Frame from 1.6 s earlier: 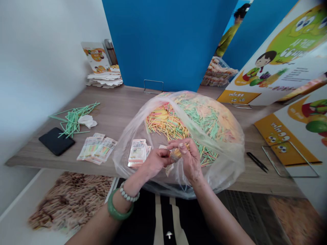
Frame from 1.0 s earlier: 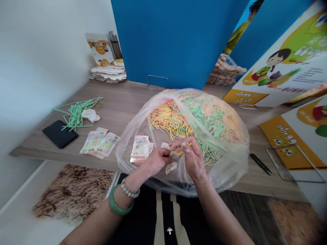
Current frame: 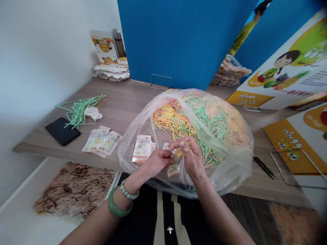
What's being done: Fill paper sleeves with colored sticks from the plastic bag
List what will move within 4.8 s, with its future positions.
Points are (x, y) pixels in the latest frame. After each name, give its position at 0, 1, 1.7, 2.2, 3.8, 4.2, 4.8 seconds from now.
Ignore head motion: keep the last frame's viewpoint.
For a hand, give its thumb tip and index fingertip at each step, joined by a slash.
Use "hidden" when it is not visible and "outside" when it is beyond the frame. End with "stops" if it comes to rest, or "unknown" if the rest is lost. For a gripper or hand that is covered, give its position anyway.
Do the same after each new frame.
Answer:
printed paper sleeve: (177, 156) (171, 154) (155, 161) (107, 137) (109, 142) stops
printed paper sleeve: (168, 148) hidden hidden (165, 152) hidden (164, 138) (168, 143)
small bunch of yellow and orange sticks: (180, 152) (176, 151) (154, 164) hidden (109, 144) stops
left hand: (177, 162)/(174, 165) (176, 152)/(177, 153) (160, 153)/(162, 157) (109, 136)/(110, 136) (163, 145)/(158, 151) (160, 144)/(158, 152) (183, 152)/(187, 144)
right hand: (182, 142)/(180, 147) (174, 150)/(170, 149) (163, 160)/(165, 165) (164, 156)/(163, 159) (166, 118)/(165, 117) (179, 115)/(177, 115) (175, 157)/(172, 150)

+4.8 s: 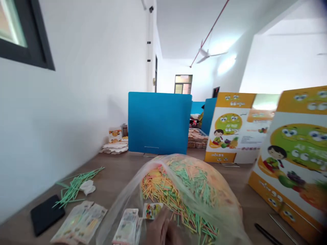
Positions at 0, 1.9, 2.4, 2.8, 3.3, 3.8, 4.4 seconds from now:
printed paper sleeve: (153, 211) (153, 211) (154, 211) (156, 211) (158, 212) (148, 227) (150, 219)
small bunch of yellow and orange sticks: hidden (188, 213) (182, 219) (177, 225) (169, 233) (168, 228) (168, 230)
left hand: (168, 221)/(171, 211) outside unknown
right hand: (157, 226)/(155, 218) (182, 211)/(180, 212) unknown

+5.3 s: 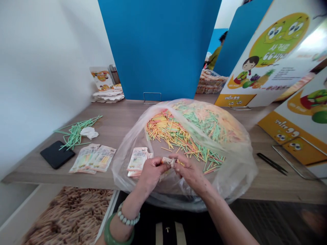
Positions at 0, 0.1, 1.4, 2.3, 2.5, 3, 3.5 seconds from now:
printed paper sleeve: (168, 165) (167, 166) (169, 171) (161, 165) (156, 171) (104, 156) (103, 153)
small bunch of yellow and orange sticks: (179, 163) (178, 163) (172, 166) (160, 170) (156, 176) hidden hidden
left hand: (174, 165)/(170, 168) (175, 165)/(169, 170) (175, 176)/(171, 178) (158, 160)/(162, 161) (158, 164)/(158, 168) (99, 151)/(99, 148) (107, 152)/(110, 151)
right hand: (173, 162)/(170, 160) (172, 163)/(170, 166) (174, 150)/(173, 158) (168, 165)/(170, 171) (159, 173)/(162, 177) (141, 163)/(145, 158) unknown

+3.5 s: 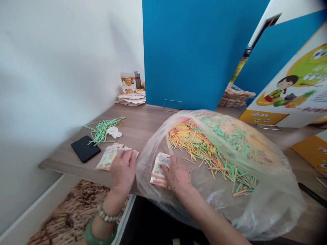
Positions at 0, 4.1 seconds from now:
printed paper sleeve: (130, 154) (141, 161)
left hand: (135, 154)/(135, 153) (202, 164)/(201, 159)

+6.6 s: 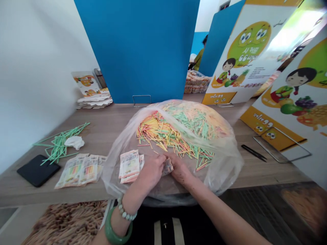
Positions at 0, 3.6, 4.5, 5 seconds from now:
printed paper sleeve: (167, 166) hidden (158, 164) (161, 164)
right hand: (164, 164)/(160, 164) (174, 162)/(170, 162) (174, 147)/(170, 142) (180, 148)/(179, 145)

